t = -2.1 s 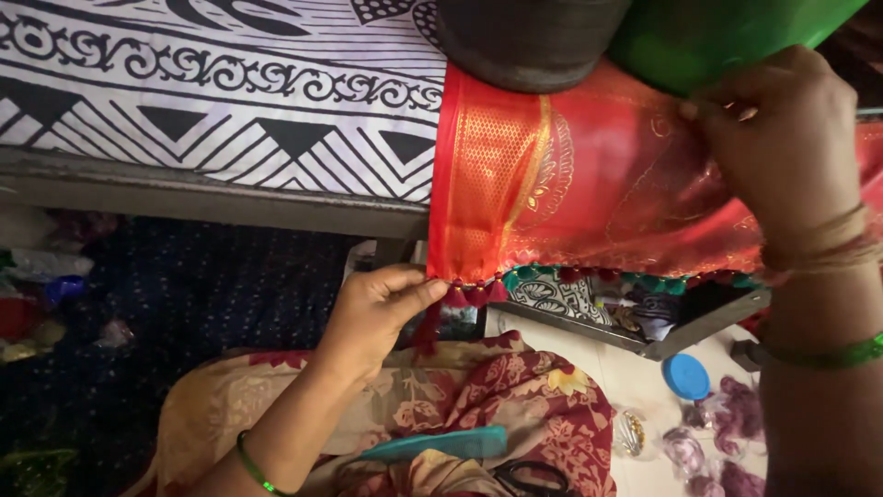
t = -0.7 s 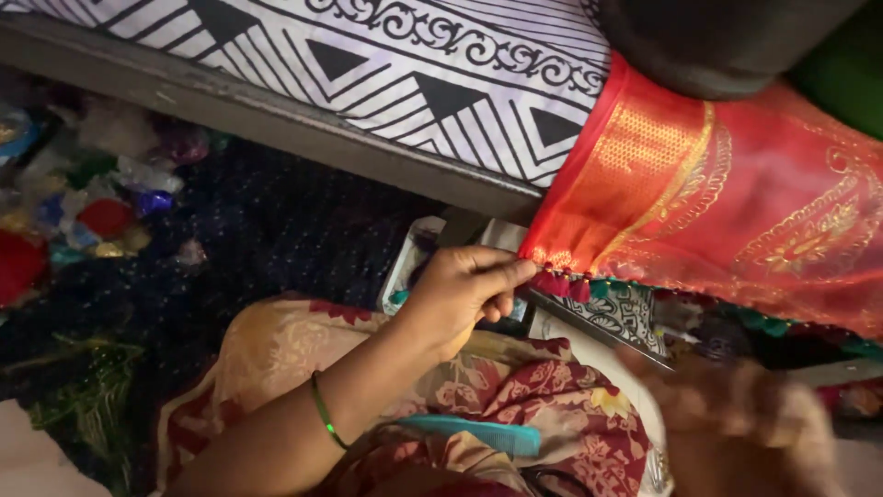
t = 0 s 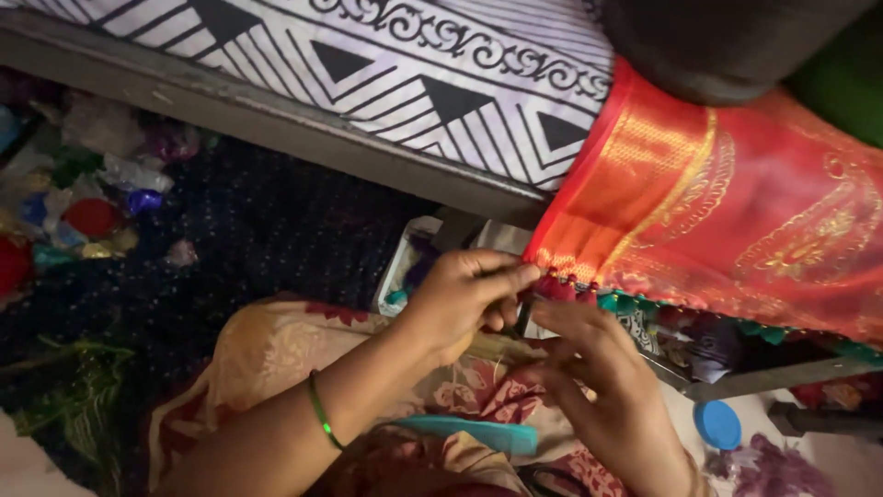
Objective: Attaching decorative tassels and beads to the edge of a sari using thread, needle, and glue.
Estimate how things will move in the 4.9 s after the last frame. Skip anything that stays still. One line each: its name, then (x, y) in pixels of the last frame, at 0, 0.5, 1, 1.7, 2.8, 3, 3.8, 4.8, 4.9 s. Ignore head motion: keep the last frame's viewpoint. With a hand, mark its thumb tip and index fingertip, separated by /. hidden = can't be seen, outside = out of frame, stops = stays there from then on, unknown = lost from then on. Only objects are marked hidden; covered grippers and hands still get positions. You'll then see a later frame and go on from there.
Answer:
red and gold sari with tassels: (711, 214) (720, 202) (758, 219) (792, 242) (794, 236) (784, 228) (800, 225) (765, 222) (763, 221)
short maroon thread bundle with needle: hidden hidden (491, 326) hidden hidden hidden hidden (508, 329) (511, 326)
left hand: (529, 273)/(538, 279) (535, 277)/(543, 282) (536, 301)/(535, 303) (525, 283)/(529, 269) (514, 295)/(517, 283) (528, 289)/(530, 285) (515, 286)/(523, 271) (520, 300)/(511, 305) (521, 308)/(509, 298)
right hand: (543, 375)/(539, 319) (511, 356)/(532, 311) (583, 282)/(584, 270) (547, 258)/(546, 250) (539, 261)/(529, 246) (554, 279)/(551, 263) (541, 262)/(541, 255) (541, 301)/(538, 301) (539, 303)/(537, 300)

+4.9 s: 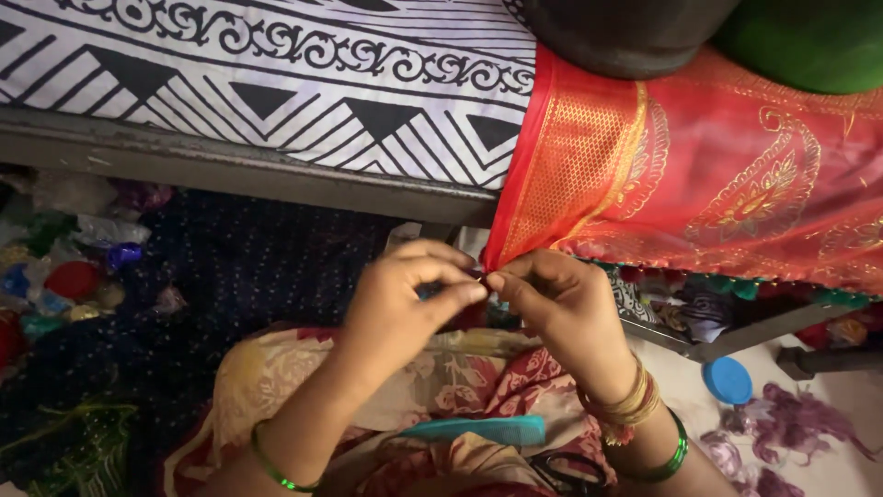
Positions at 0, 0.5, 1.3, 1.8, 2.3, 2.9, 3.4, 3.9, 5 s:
left hand: (477, 293)/(465, 285) (479, 301)/(471, 292) (477, 296)/(475, 292) (487, 303)/(485, 301) (499, 319)/(494, 304) (457, 288)/(469, 267) (458, 267)/(455, 267) (491, 298)/(488, 292) (495, 308)/(491, 301)
right hand: (498, 285)/(496, 283) (496, 278)/(508, 274) (504, 301)/(490, 279) (512, 311)/(510, 292) (522, 278)/(525, 270) (511, 295)/(512, 282) (528, 307)/(491, 287) (520, 313)/(512, 300) (519, 320)/(511, 295)

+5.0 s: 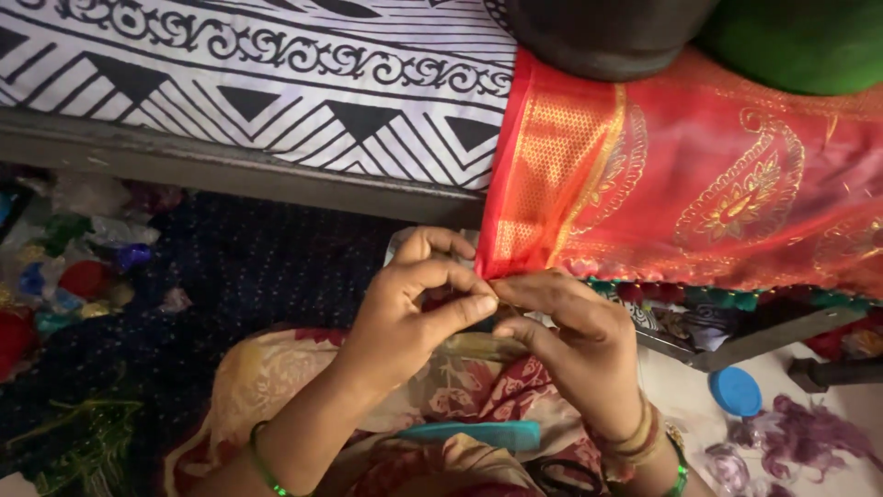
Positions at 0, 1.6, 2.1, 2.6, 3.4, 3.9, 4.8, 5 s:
red and gold sari with tassels: (683, 179) (630, 135) (611, 136) (618, 140) (643, 147) (651, 153) (659, 168) (663, 165)
black-handled scissors: (563, 476) hidden (606, 379) (565, 374) (517, 347) (567, 377) (586, 333) (597, 338)
short maroon thread bundle with needle: hidden hidden (414, 305) hidden hidden (422, 268) (437, 264) (445, 241)
left hand: (488, 305)/(485, 299) (423, 260)/(422, 260) (412, 239)/(409, 243) (414, 234)/(412, 234) (410, 245)/(400, 249) (422, 218)/(437, 211) (446, 245)/(460, 250) (445, 249)/(445, 238)

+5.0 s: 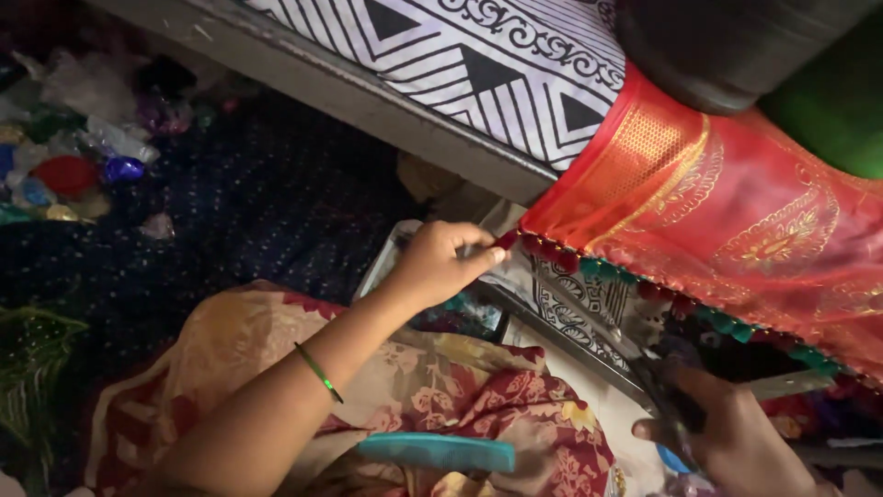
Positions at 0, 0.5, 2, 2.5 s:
red and gold sari with tassels: (724, 221) (711, 218) (643, 175) (643, 175)
black-handled scissors: (635, 366) (638, 368) hidden (483, 461)
short maroon thread bundle with needle: (499, 246) (473, 276) (338, 346) (374, 328)
left hand: (498, 253)/(494, 242) (511, 239)/(513, 239) (314, 378)/(326, 388) (344, 334)/(358, 333)
right hand: (631, 427)/(658, 389) (646, 441)/(666, 389) (516, 454)/(516, 450) (407, 341)/(398, 316)

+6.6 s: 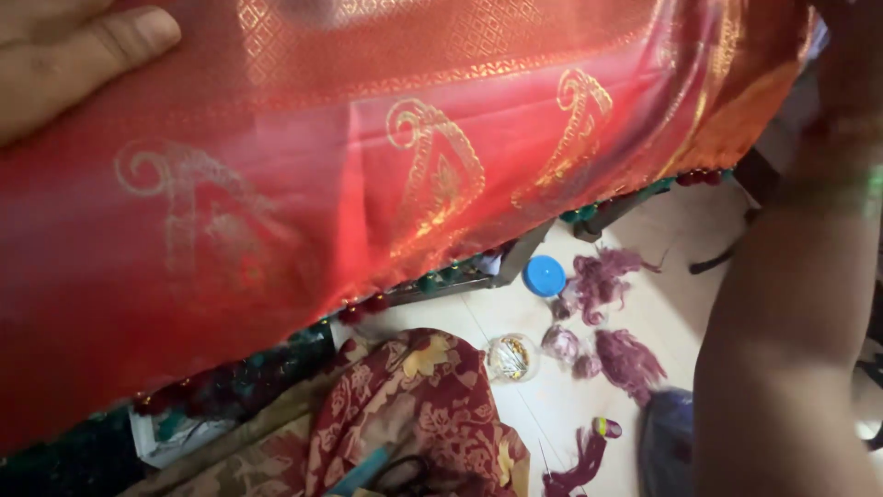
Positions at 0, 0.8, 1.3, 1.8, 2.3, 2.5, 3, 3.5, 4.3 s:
red and gold sari with tassels: (373, 166) (399, 189) (399, 189) (399, 189) (399, 189) (399, 189) (616, 94) (632, 86) (634, 91)
purple and yellow glue tube: (607, 428) (607, 428) (594, 396) (604, 394) (663, 355) (690, 342) outside outside outside
right hand: (765, 142)/(760, 120) (876, 141)/(856, 147) (604, 402)/(595, 387) (589, 386)/(598, 383) (644, 353)/(656, 349) (671, 341)/(684, 328) outside outside outside

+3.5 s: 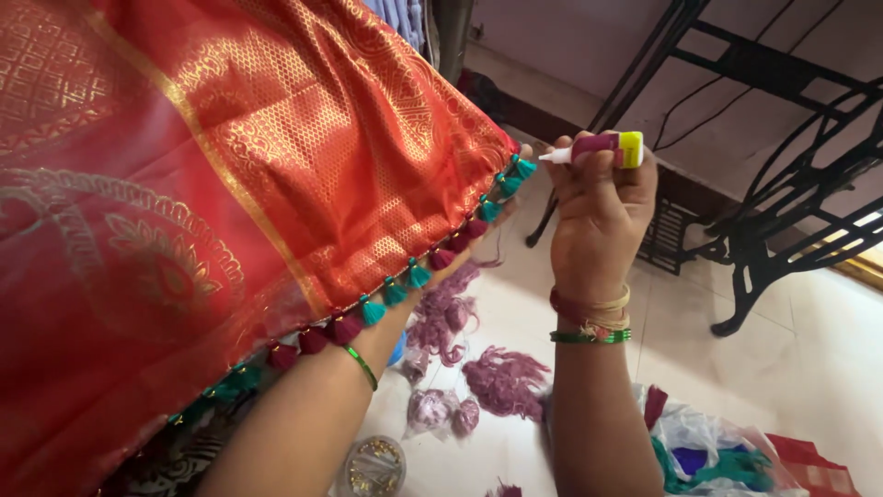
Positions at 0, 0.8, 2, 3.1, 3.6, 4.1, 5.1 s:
red and gold sari with tassels: (221, 186) (214, 197) (126, 237) stops
purple and yellow glue tube: (596, 149) (571, 160) (561, 274) (562, 302) (570, 309) (566, 322) (539, 332)
left hand: (213, 287)/(254, 268) (271, 273)/(314, 254) (491, 302)/(504, 300) (501, 345)/(488, 328) (479, 339)/(464, 332) (453, 339)/(451, 359) (477, 380)/(471, 350)
right hand: (609, 157)/(609, 147) (578, 161)/(581, 154) (577, 273)/(573, 257) (574, 302)/(565, 291) (589, 320)/(581, 288) (578, 324)/(579, 308) (542, 334)/(538, 319)

